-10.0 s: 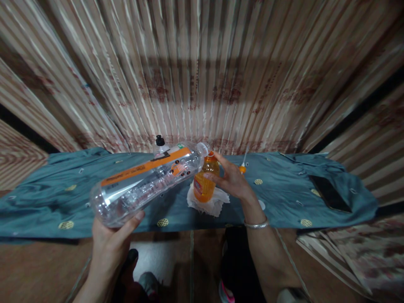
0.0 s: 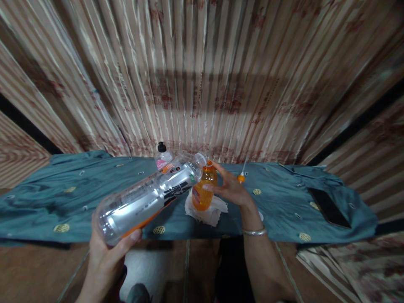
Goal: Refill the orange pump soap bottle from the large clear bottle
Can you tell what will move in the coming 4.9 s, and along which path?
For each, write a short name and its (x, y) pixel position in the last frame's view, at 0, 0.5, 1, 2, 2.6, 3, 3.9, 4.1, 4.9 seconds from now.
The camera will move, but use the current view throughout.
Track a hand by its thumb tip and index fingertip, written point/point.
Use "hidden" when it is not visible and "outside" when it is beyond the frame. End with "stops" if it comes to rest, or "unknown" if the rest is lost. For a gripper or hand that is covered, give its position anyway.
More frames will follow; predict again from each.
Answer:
large clear plastic bottle with silver and orange label: hidden hidden (148, 198) hidden (156, 196) (149, 198) (145, 192) stops

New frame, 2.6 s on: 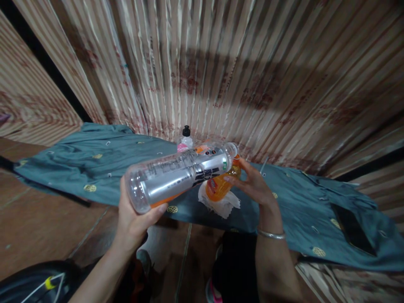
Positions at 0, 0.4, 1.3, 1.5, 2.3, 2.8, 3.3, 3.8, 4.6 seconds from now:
large clear plastic bottle with silver and orange label: (181, 175) (174, 176) (171, 169) stops
left hand: (166, 201)/(144, 167) (164, 198)/(146, 166) (157, 188)/(149, 167) (155, 188)/(148, 166) (161, 182)/(152, 161) (162, 182)/(156, 153) (161, 182)/(153, 159) (160, 181)/(151, 158) (160, 181)/(154, 163)

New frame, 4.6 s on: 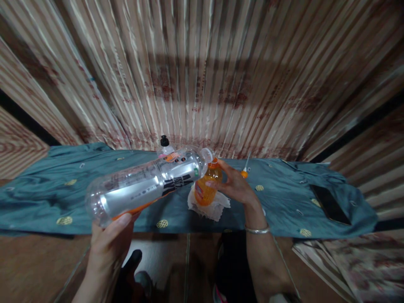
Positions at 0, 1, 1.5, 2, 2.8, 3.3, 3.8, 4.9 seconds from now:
left hand: (133, 206)/(127, 185) (133, 207)/(126, 185) (134, 207)/(118, 174) (133, 209)/(127, 179) (135, 210)/(129, 182) (134, 208)/(125, 180) stops

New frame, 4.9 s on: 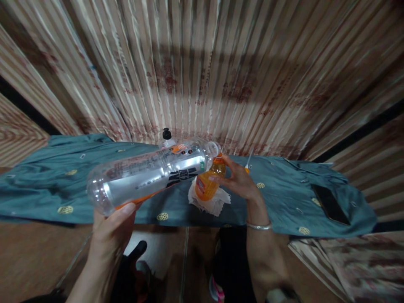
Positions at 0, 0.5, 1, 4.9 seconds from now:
left hand: (137, 199)/(126, 169) (135, 196)/(125, 165) (136, 195)/(114, 159) (141, 200)/(122, 165)

